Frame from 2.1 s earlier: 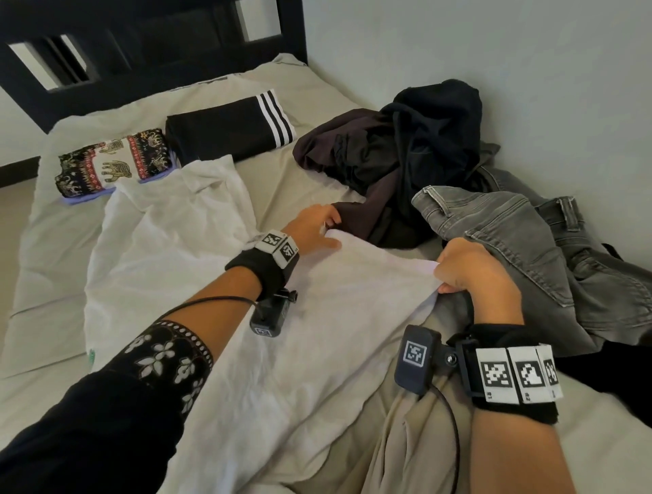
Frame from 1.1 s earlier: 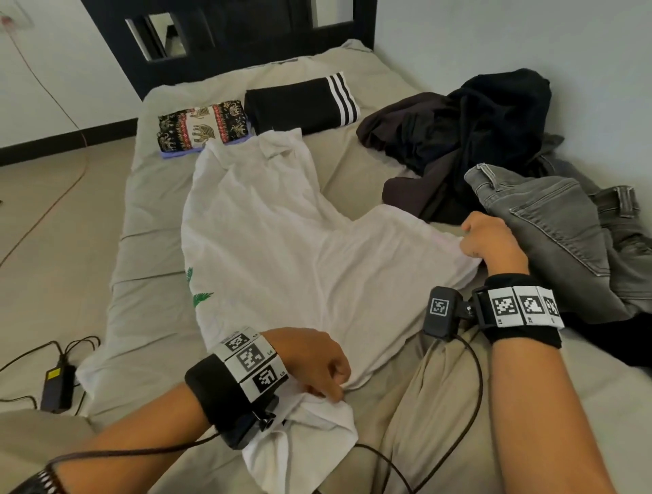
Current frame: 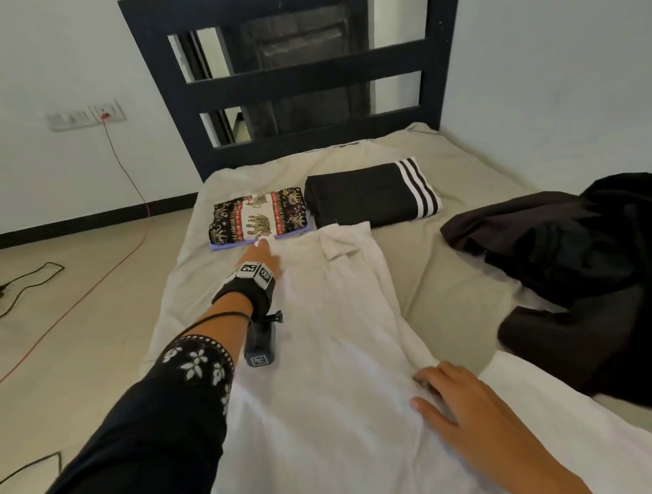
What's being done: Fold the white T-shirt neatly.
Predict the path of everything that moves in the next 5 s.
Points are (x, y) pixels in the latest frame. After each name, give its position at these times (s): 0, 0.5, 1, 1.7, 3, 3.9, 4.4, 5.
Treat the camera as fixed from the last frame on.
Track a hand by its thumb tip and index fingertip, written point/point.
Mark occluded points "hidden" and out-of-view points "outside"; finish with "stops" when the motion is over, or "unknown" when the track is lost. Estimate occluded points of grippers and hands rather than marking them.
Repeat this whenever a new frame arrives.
white T-shirt with palm tree print: (341, 407) (329, 395) (343, 391) (351, 420) (335, 380) (327, 386) (323, 386) (320, 401)
left hand: (280, 264)/(268, 242) (237, 247)/(236, 242) (315, 248)/(316, 245) (268, 286)/(259, 265) (230, 255)/(227, 256) (233, 282)/(226, 295) (291, 318)/(277, 267) (257, 330)/(257, 279)
right hand: (417, 399)/(400, 378) (406, 390)/(419, 393) (404, 385)/(422, 390) (422, 398)/(431, 383) (367, 221)/(374, 228) (358, 252)/(367, 253) (276, 290)/(286, 259) (306, 325)/(310, 265)

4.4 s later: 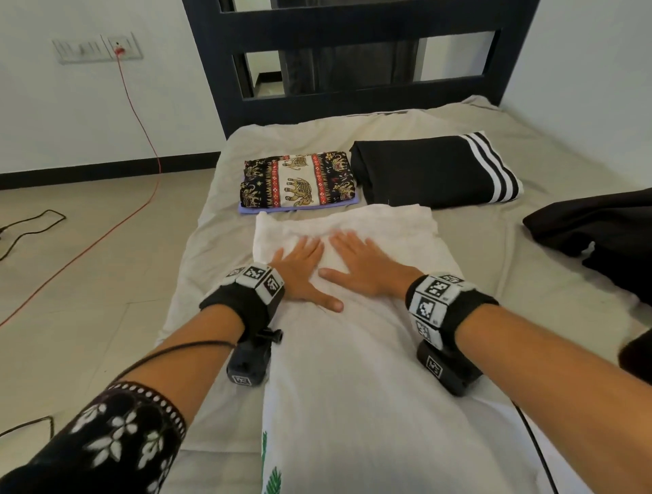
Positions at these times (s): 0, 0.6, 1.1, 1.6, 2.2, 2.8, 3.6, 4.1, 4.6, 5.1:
white T-shirt with palm tree print: (372, 392) (378, 415) (400, 436) (422, 486) (420, 483) (416, 474) outside outside outside outside
left hand: (339, 306)/(321, 243) (306, 319)/(303, 255) (293, 381)/(261, 316) (291, 451)/(259, 488) (290, 459)/(255, 473) (279, 427)/(259, 458) outside unknown
right hand: (322, 270)/(332, 235) (368, 319)/(367, 245) (441, 341)/(442, 281) (535, 408)/(553, 419) (539, 446)/(567, 435) (530, 391)/(557, 415) (596, 478)/(593, 436) outside outside outside

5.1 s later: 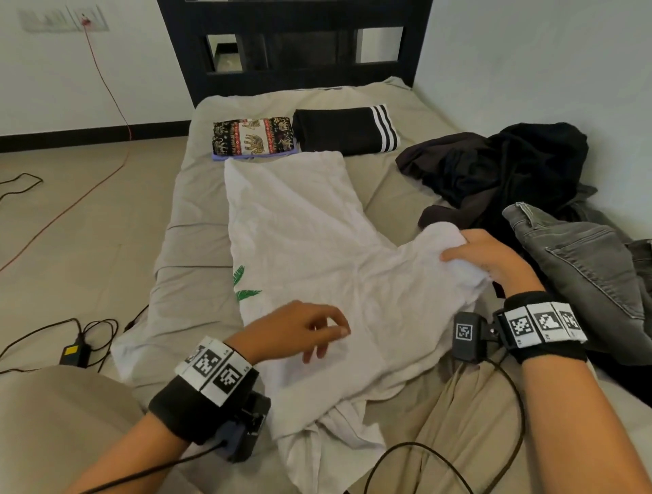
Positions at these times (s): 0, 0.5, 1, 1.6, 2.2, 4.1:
white T-shirt with palm tree print: (321, 285) (299, 279) (301, 285) (301, 265) (295, 269) (311, 291)
left hand: (348, 330)/(350, 335) (291, 283)/(278, 278) (305, 291)/(306, 284) (322, 264)/(312, 247) (318, 262)/(305, 266) (352, 334)/(346, 334)
right hand: (438, 256)/(445, 244) (300, 349)/(281, 311) (336, 379)/(329, 338) (335, 173)/(351, 174) (313, 172)/(319, 160) (296, 169)/(292, 160)

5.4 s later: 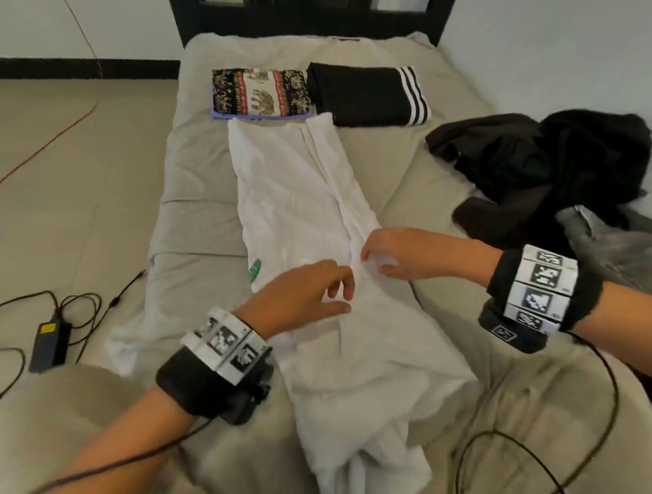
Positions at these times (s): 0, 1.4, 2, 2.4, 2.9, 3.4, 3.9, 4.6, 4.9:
white T-shirt with palm tree print: (331, 290) (334, 309) (325, 285) (326, 282) (349, 347) (342, 296) (311, 248) (314, 249) (311, 245)
left hand: (353, 308)/(350, 297) (336, 361)/(347, 351) (304, 306)/(303, 302) (327, 332)/(309, 314) (331, 375)/(327, 367) (274, 222)/(271, 214) (249, 159)/(244, 158) (254, 162)/(237, 162) (226, 157)/(221, 161)
right hand: (374, 271)/(362, 258) (444, 450)/(403, 324) (405, 440)/(383, 322) (408, 335)/(400, 333) (477, 368)/(445, 361) (411, 203)/(389, 216) (343, 145)/(338, 155) (342, 164)/(355, 162) (351, 156)/(353, 164)

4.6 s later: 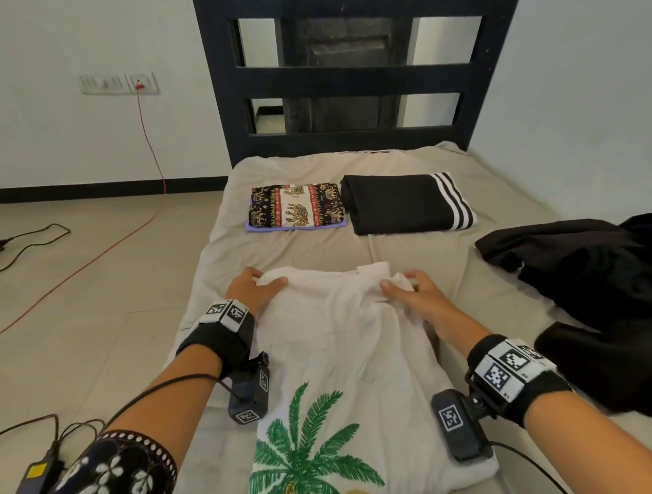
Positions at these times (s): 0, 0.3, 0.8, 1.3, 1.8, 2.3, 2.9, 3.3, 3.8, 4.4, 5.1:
left hand: (283, 279)/(265, 278) (254, 274)/(248, 277) (291, 326)/(267, 338) (294, 438)/(261, 450) (257, 364)/(238, 372) (279, 295)/(276, 290) (269, 255)/(269, 260) (280, 272)/(273, 284) (286, 277)/(275, 276) (301, 392)/(302, 305) (324, 345)/(301, 279)
right hand: (382, 282)/(396, 275) (391, 269)/(394, 278) (379, 322)/(408, 331) (421, 406)/(436, 393) (421, 342)/(435, 337) (363, 295)/(367, 286) (315, 283)/(312, 271) (339, 255)/(345, 274) (367, 287)/(380, 283) (394, 387)/(369, 293) (362, 354)/(341, 277)

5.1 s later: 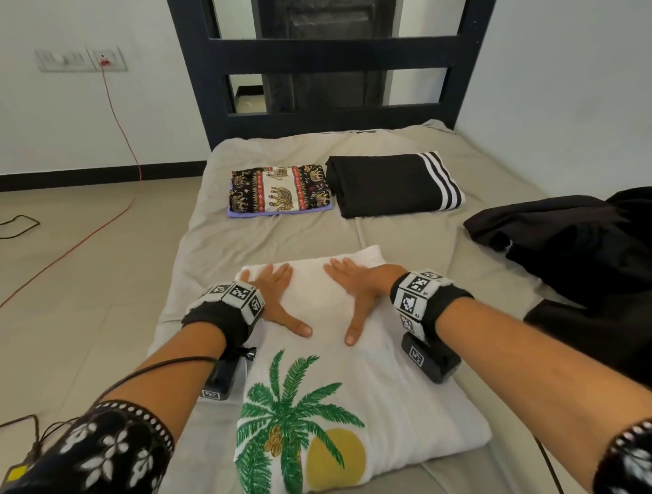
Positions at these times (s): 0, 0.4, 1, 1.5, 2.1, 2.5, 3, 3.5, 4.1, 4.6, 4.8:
white T-shirt with palm tree print: (341, 372) (338, 369) (344, 380) (346, 375) (376, 461) (359, 382) (333, 371) (335, 375) (341, 381) (340, 371) (340, 369)
left hand: (313, 333)/(287, 266) (273, 318)/(231, 265) outside/(295, 366) outside/(294, 406) outside/(238, 493) (233, 322)/(245, 330) (227, 340)/(227, 348) (328, 441)/(305, 316) (287, 452)/(262, 323) (246, 318)/(236, 331) (238, 319)/(233, 325)
right hand: (352, 340)/(329, 262) (365, 335)/(357, 258) (446, 481)/(403, 335) (435, 435)/(404, 379) (486, 449)/(487, 439) (414, 348)/(427, 331) (388, 312)/(401, 325) (339, 442)/(308, 316) (386, 421)/(378, 308) (396, 290)/(404, 306) (410, 292)/(421, 308)

